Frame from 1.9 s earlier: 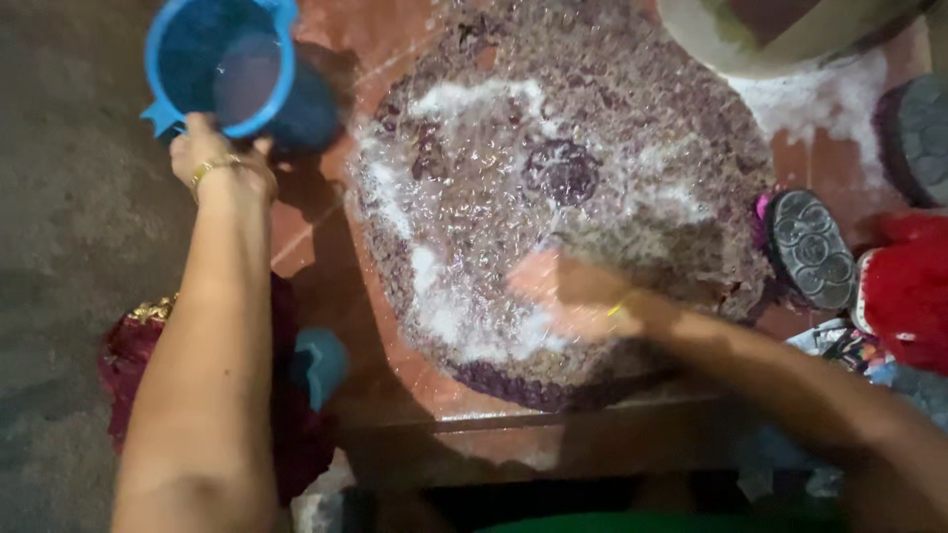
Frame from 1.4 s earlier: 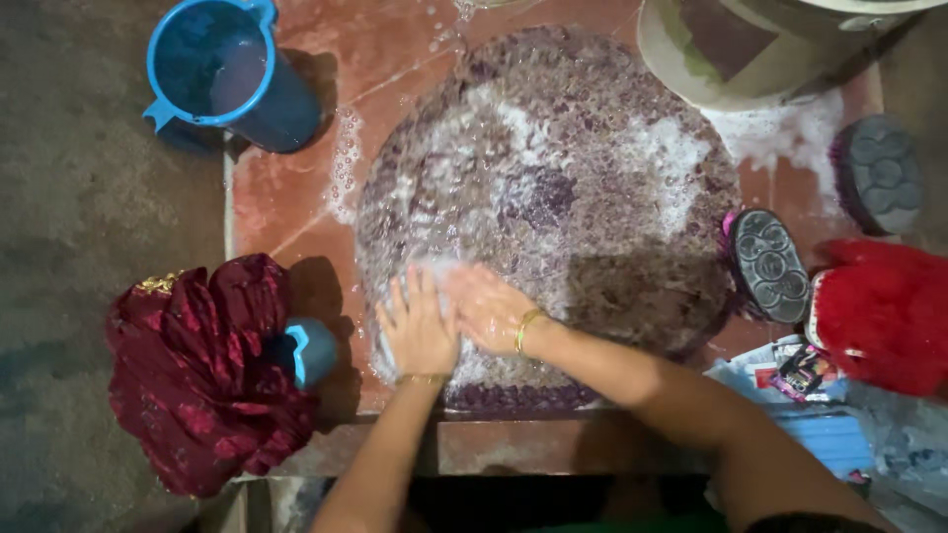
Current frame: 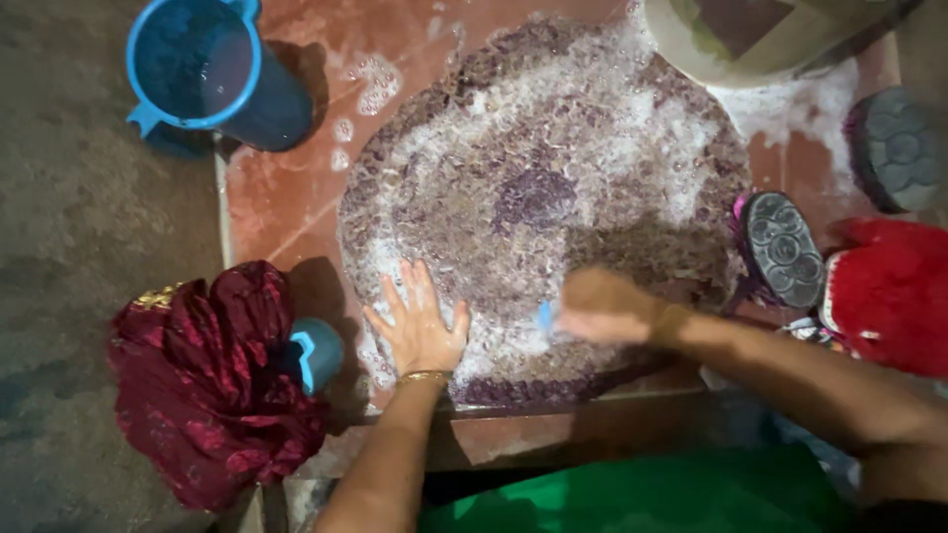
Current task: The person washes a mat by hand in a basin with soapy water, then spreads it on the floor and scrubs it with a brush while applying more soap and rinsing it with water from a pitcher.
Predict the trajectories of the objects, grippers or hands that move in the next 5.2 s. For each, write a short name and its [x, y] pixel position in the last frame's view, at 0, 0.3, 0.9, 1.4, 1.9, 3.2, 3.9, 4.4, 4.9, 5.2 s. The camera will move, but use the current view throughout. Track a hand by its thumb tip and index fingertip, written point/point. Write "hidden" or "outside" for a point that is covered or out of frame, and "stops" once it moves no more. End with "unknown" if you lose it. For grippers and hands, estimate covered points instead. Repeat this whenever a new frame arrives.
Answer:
round purple woven mat: [541, 210] [541, 210] [541, 210] [541, 210] [541, 210] [541, 210] [531, 221] [560, 207] [545, 201] [549, 216]
grey oval scrub brush with bright pink bristles: [781, 249] [781, 249] [781, 249] [781, 249] [781, 249] [781, 249] [626, 236] [657, 202] [697, 226] [502, 389]
small blue soap piece: [545, 315] [549, 306] [557, 287] [566, 268] [566, 268] hidden hidden hidden hidden hidden
left hand: [461, 306]/[415, 264] [461, 302]/[416, 259] [457, 288]/[412, 245] [452, 297]/[409, 246] [454, 285]/[416, 244] [486, 345]/[447, 293] [486, 351]/[457, 301] [494, 371]/[428, 308] [485, 348]/[413, 296] [487, 346]/[418, 295]
right hand: [567, 318]/[575, 313] [507, 301]/[515, 225] [552, 339]/[560, 281] [445, 298]/[450, 275] [541, 197]/[573, 133] [751, 360]/[760, 336] [622, 279]/[623, 234] [627, 242]/[622, 173] [648, 267]/[663, 216] [540, 401]/[529, 370]

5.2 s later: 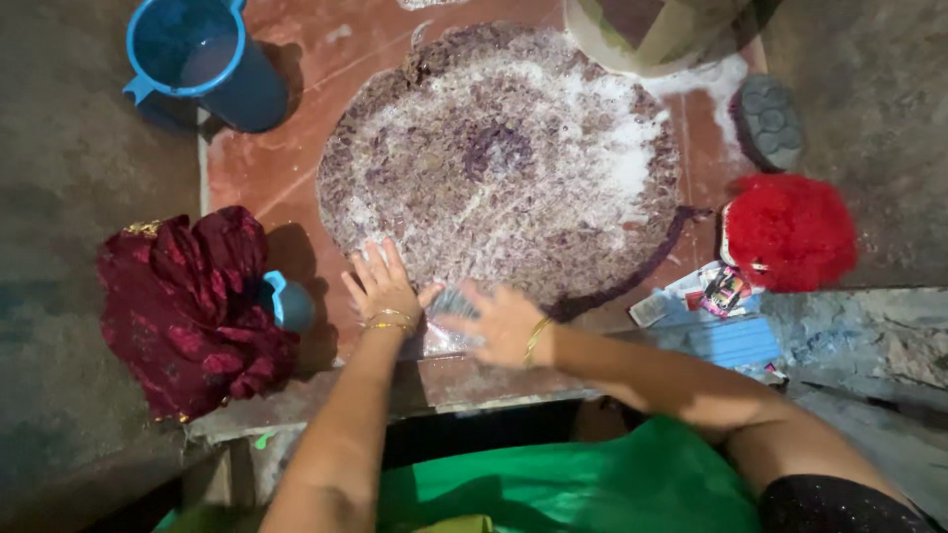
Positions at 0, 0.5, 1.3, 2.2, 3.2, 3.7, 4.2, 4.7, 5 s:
round purple woven mat: [498, 175] [517, 171] [516, 188] [517, 189] [531, 194] [517, 187] [531, 179] [518, 173] [476, 172]
grey oval scrub brush with bright pink bristles: [456, 315] [453, 297] [414, 212] [403, 160] [417, 204] [452, 257] [521, 259] [478, 264] [656, 166]
left hand: [445, 288]/[384, 241] [420, 303]/[393, 265] [391, 302]/[330, 271] [391, 310]/[333, 280] [392, 301]/[338, 273] [388, 293]/[340, 269] [499, 303]/[481, 234] [449, 286]/[447, 246] [396, 272]/[392, 229]
right hand: [487, 317]/[479, 295] [493, 288]/[494, 260] [436, 238]/[430, 210] [420, 171]/[426, 155] [436, 243]/[442, 227] [473, 275]/[477, 265] [554, 271]/[558, 242] [506, 297]/[509, 258] [606, 201]/[632, 164]

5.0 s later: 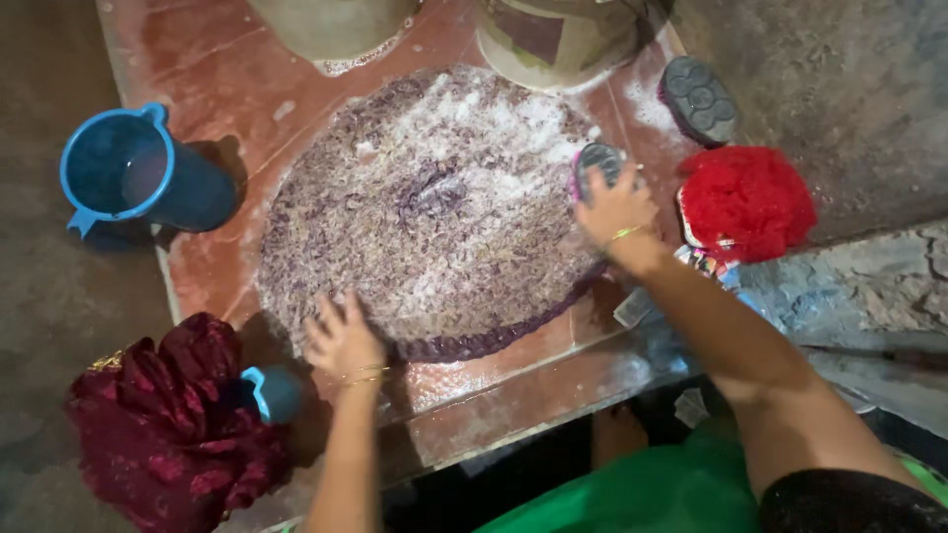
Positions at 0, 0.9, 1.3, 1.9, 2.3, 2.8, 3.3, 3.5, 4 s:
round purple woven mat: [434, 212] [418, 225] [412, 230] [417, 232] [419, 234] [417, 243] [422, 244] [419, 241] [478, 225]
grey oval scrub brush with bright pink bristles: [598, 172] [586, 156] [488, 245] [555, 146] [466, 205] [464, 172] [506, 144] [447, 287] [450, 177]
left hand: [376, 330]/[362, 289] [411, 368]/[372, 311] [416, 374]/[369, 307] [391, 337]/[381, 328] [365, 325]/[379, 341] [366, 335]/[375, 353] [369, 333]/[381, 354] [367, 331]/[381, 354] [500, 339]/[498, 343]
right hand: [560, 216]/[577, 175] [550, 200]/[557, 180] [503, 281]/[479, 260] [523, 187]/[528, 164] [491, 239]/[468, 227] [477, 209]/[473, 183] [483, 195]/[476, 167] [483, 298]/[461, 270] [478, 194]/[469, 165]

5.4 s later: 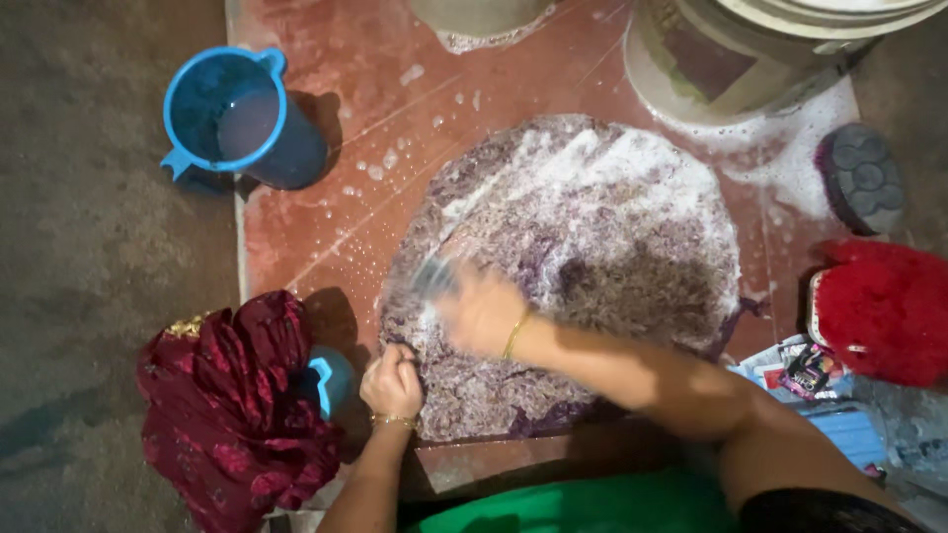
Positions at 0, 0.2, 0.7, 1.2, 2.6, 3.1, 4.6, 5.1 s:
round purple woven mat: [563, 274] [563, 278] [561, 279] [559, 277] [555, 276] [546, 256] [491, 204] [472, 243]
grey oval scrub brush with bright pink bristles: [440, 277] [473, 180] [499, 132] [538, 118] [592, 197] [620, 223] [709, 200] [670, 204]
left hand: [403, 361]/[409, 357] [404, 361]/[410, 364] [404, 361]/[411, 364] [404, 362]/[410, 365] [404, 347]/[406, 348] [378, 254]/[372, 259] [519, 328]/[491, 261] [477, 340]/[455, 328]
right hand: [478, 297]/[457, 269] [473, 227]/[472, 199] [465, 179]/[484, 160] [509, 159]/[517, 130] [585, 232]/[595, 232] [605, 277]/[588, 244] [669, 241]/[686, 208] [641, 237]/[661, 216]

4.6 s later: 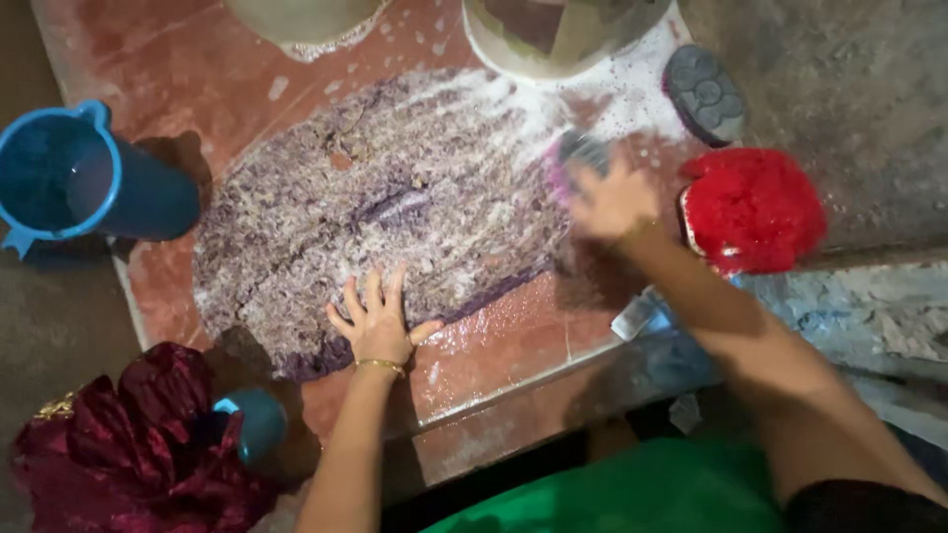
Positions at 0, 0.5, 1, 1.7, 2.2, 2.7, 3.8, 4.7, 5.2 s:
round purple woven mat: [385, 215] [379, 257] [378, 263] [374, 278] stops
grey oval scrub brush with bright pink bristles: [579, 164] [542, 176] [522, 167] [449, 231] [479, 207] [498, 162] [434, 204] [585, 160] [754, 26]
left hand: [443, 327]/[400, 269] [406, 349]/[384, 343] [451, 354]/[415, 324] [427, 367]/[400, 372] [426, 369]/[397, 376] [424, 371]/[396, 376] [427, 372]/[398, 378] [427, 368]/[398, 373] [427, 364]/[399, 368]
right hand: [555, 211]/[563, 176] [522, 212]/[540, 189] [507, 223]/[512, 190] [461, 244]/[463, 228] [479, 269]/[468, 224] [489, 209]/[481, 180] [452, 215]/[452, 185] [569, 197]/[576, 154] [709, 68]/outside

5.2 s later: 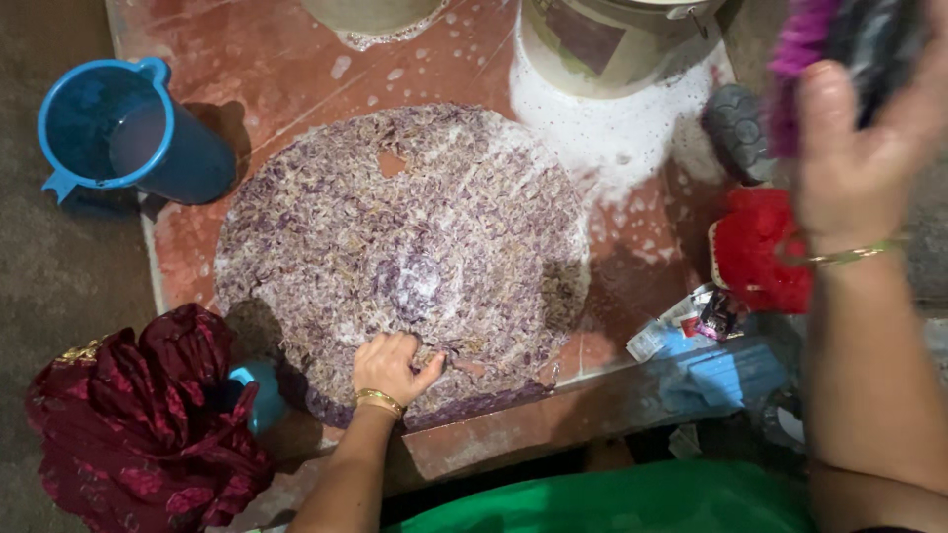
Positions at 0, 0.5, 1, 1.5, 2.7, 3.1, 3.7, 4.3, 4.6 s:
round purple woven mat: [403, 266] [403, 263] [405, 270] [400, 252] [402, 259] [402, 234] [401, 239] [413, 195] [423, 204]
grey oval scrub brush with bright pink bristles: [852, 62] [492, 147] [448, 145] [444, 254] [498, 208] [450, 314] [584, 193] [577, 163] [498, 242]
left hand: [442, 355]/[412, 356] [441, 361]/[412, 359] [440, 364]/[411, 364] [489, 298]/[381, 234] [404, 290]/[361, 259] [405, 250]/[364, 220] [438, 313]/[390, 259] [434, 227]/[389, 200] [387, 298]/[358, 269]
right hand: [798, 97]/[873, 16] [471, 193]/[466, 155] [452, 182]/[437, 151] [466, 285]/[440, 241] [502, 253]/[484, 221] [480, 304]/[473, 281] [584, 234]/[577, 193] [553, 225]/[553, 185] [513, 292]/[492, 256]

